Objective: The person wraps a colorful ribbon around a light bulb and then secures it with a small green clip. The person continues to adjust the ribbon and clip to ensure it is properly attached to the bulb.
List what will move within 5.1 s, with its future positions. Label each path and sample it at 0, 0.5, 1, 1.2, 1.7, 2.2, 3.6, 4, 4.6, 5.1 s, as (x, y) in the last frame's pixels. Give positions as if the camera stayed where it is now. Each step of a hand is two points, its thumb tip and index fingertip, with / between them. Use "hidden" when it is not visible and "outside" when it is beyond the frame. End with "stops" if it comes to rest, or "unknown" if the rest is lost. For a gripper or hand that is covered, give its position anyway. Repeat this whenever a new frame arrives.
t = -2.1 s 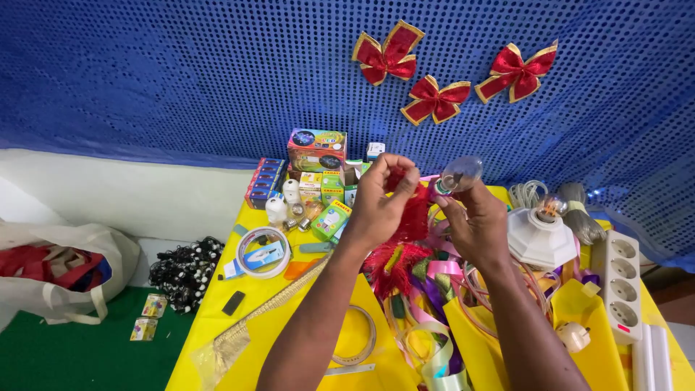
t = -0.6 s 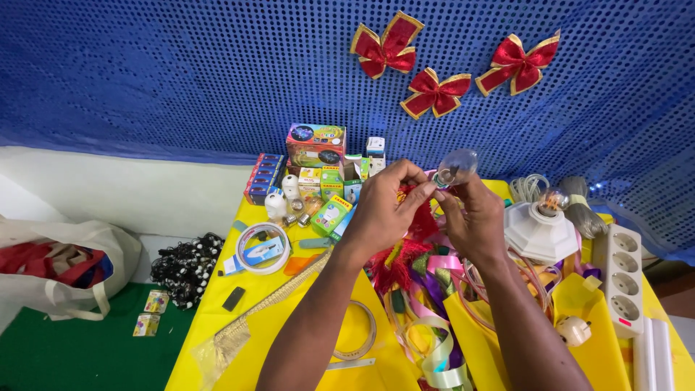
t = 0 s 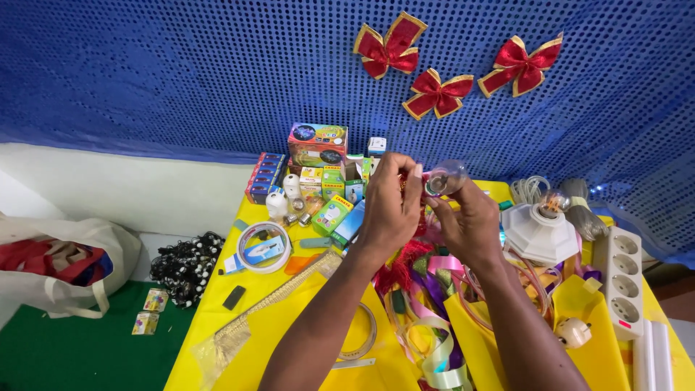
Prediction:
clear candle bulb with green socket: (445, 178) (444, 177) (444, 178) (447, 175) (463, 166) (464, 165) (462, 157) (460, 154) (465, 157) (467, 159)
purple and yellow ribbon-wrapped tube: hidden (422, 196) (414, 203) (414, 205) (422, 200) (422, 198) (434, 183) stops
red fringed garland: (405, 255) (403, 240) (402, 240) (399, 240) (396, 237) (399, 244) (401, 258) stops
left hand: (412, 166)/(417, 175) (386, 162)/(394, 163) (383, 157)/(387, 163) (386, 154)/(393, 164) (415, 173)/(408, 168) (408, 174)/(406, 169) (433, 177)/(428, 177) stops
right hand: (433, 196)/(432, 187) (435, 198)/(434, 186) (436, 197)/(433, 184) (436, 197)/(434, 185) (449, 191)/(448, 180) (451, 191)/(451, 176) (441, 191)/(444, 170) (440, 189)/(442, 174) (440, 187)/(444, 170) (439, 191)/(445, 167)

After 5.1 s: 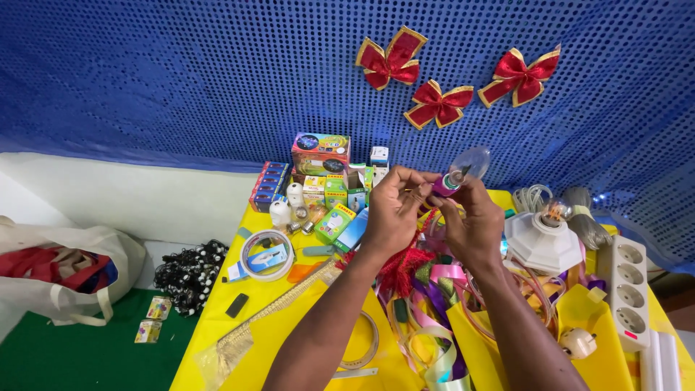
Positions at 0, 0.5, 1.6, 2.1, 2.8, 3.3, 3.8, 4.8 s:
clear candle bulb with green socket: (467, 168) (464, 168) (471, 165) (454, 172) (433, 192) (433, 194) (437, 193) (469, 183)
purple and yellow ribbon-wrapped tube: (440, 193) (436, 194) (439, 193) (421, 205) (414, 212) (415, 214) (422, 210) (439, 202)
red fringed garland: (404, 266) (405, 265) (403, 262) (401, 258) (399, 253) (399, 256) (401, 259) (404, 270)
left hand: (430, 184)/(428, 185) (428, 183)/(427, 186) (429, 184)/(427, 178) (412, 176)/(414, 176) (425, 188)/(418, 170) (423, 190)/(428, 201) (419, 190)/(450, 209) (458, 211)/(461, 187)
right hand: (440, 200)/(446, 176) (438, 201)/(450, 178) (440, 200)/(452, 176) (430, 206)/(441, 187) (418, 216)/(431, 190) (420, 222)/(437, 181) (422, 220)/(440, 178) (468, 207)/(487, 154)

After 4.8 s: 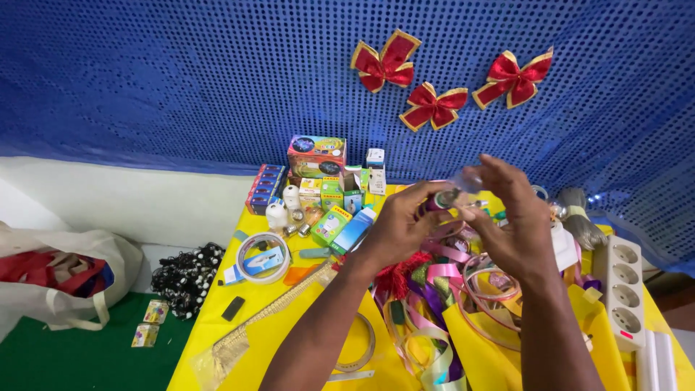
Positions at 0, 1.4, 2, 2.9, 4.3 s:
clear candle bulb with green socket: (465, 186) (491, 197) (365, 162) (282, 146) (313, 201)
purple and yellow ribbon-wrapped tube: (434, 204) (444, 213) (415, 208) (372, 200) (403, 202)
red fringed garland: (400, 273) (393, 284) (401, 258) (394, 257) (403, 250)
left hand: (454, 213)/(457, 189) (465, 223)/(465, 185) (386, 177)/(400, 176) (321, 158)/(338, 156) (337, 163)/(355, 170)
right hand: (463, 210)/(482, 157) (470, 225)/(509, 179) (450, 210)/(451, 179) (440, 244)/(427, 242) (477, 233)/(465, 211)

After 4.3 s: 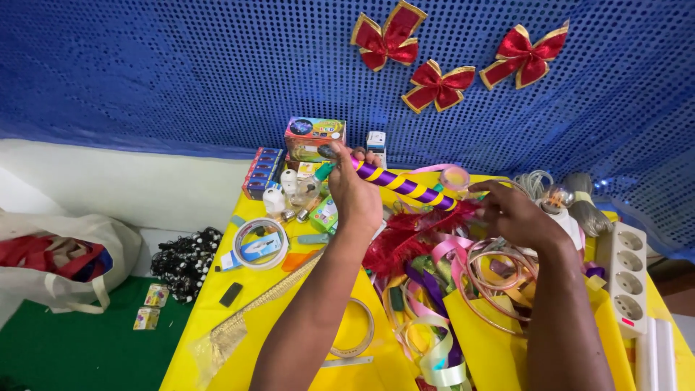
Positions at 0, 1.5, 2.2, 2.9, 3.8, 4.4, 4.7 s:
clear candle bulb with green socket: (311, 185) (325, 160) (319, 153) (366, 168) (377, 167) (379, 165) (385, 169)
purple and yellow ribbon-wrapped tube: (404, 186) (420, 190) (420, 203) (427, 208) (434, 205) (439, 210) (450, 220)
red fringed garland: (404, 237) (434, 243) stops
left hand: (335, 145)/(354, 152) (391, 153)/(424, 131) (384, 143)/(409, 130) (411, 156)/(446, 140) (428, 184)/(452, 152) (422, 196)/(451, 154) (430, 204)/(464, 154)
right hand: (479, 218)/(468, 195) (429, 217)/(423, 198) (425, 220)/(419, 190) (438, 193)/(437, 189) (444, 185)/(434, 190) (448, 184)/(441, 176) (459, 183)/(449, 186)

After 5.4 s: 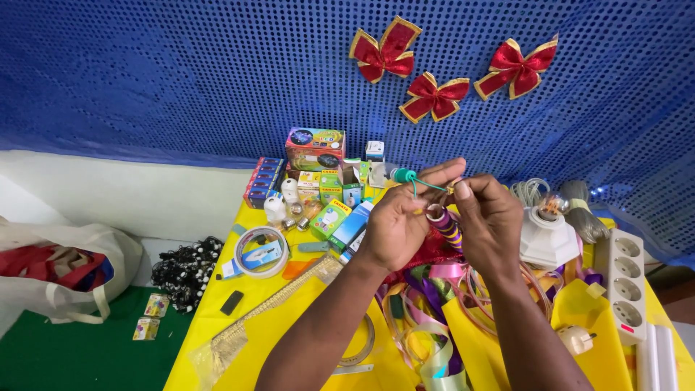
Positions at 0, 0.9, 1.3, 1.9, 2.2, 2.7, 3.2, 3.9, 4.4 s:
clear candle bulb with green socket: (392, 174) (395, 167) (418, 165) (414, 167) (409, 168) (413, 168) (419, 165) (418, 161) (424, 168)
purple and yellow ribbon-wrapped tube: (447, 227) (452, 226) (434, 217) (427, 214) (427, 214) (431, 217) (435, 216) (439, 222) (441, 226)
left hand: (420, 208)/(461, 167) (460, 196)/(453, 179) (430, 179)/(437, 175) (425, 177)/(433, 177) (425, 178)/(432, 179) (427, 180)/(434, 176) (439, 181)/(445, 176) (438, 201)/(438, 173) (438, 207)/(444, 187)
right hand: (462, 183)/(452, 190) (472, 179)/(463, 190) (447, 188)/(442, 189) (432, 192)/(426, 201) (435, 192)/(428, 203) (435, 192)/(429, 206) (442, 191)/(436, 202) (452, 186)/(440, 194) (452, 189)/(445, 197)

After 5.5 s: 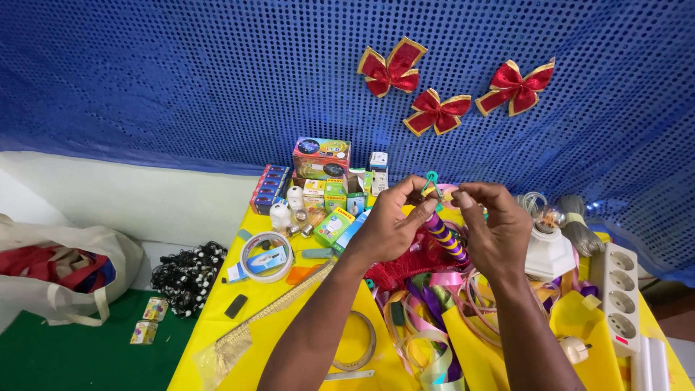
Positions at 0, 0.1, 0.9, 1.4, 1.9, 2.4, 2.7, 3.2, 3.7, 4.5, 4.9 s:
clear candle bulb with green socket: (431, 177) (431, 177) (429, 177) (431, 180) (428, 178) (430, 180) (419, 171) (418, 170) (430, 177) stops
left hand: (431, 204)/(440, 201) (433, 205)/(442, 201) (433, 202)/(440, 197) (435, 206)/(441, 203) (432, 203)/(438, 201) (432, 204)/(438, 202) (421, 194)/(427, 192) (421, 194)/(427, 189) (433, 206)/(441, 198) (444, 206)/(450, 201) (437, 194)/(440, 201)
right hand: (464, 196)/(464, 186) (456, 198)/(457, 187) (447, 203)/(444, 188) (453, 204)/(446, 196) (451, 207)/(449, 197) (445, 211)/(443, 195) (444, 211)/(445, 198) (444, 225)/(438, 232) (440, 210)/(439, 199) (455, 200)/(447, 209) (453, 202)/(448, 206)

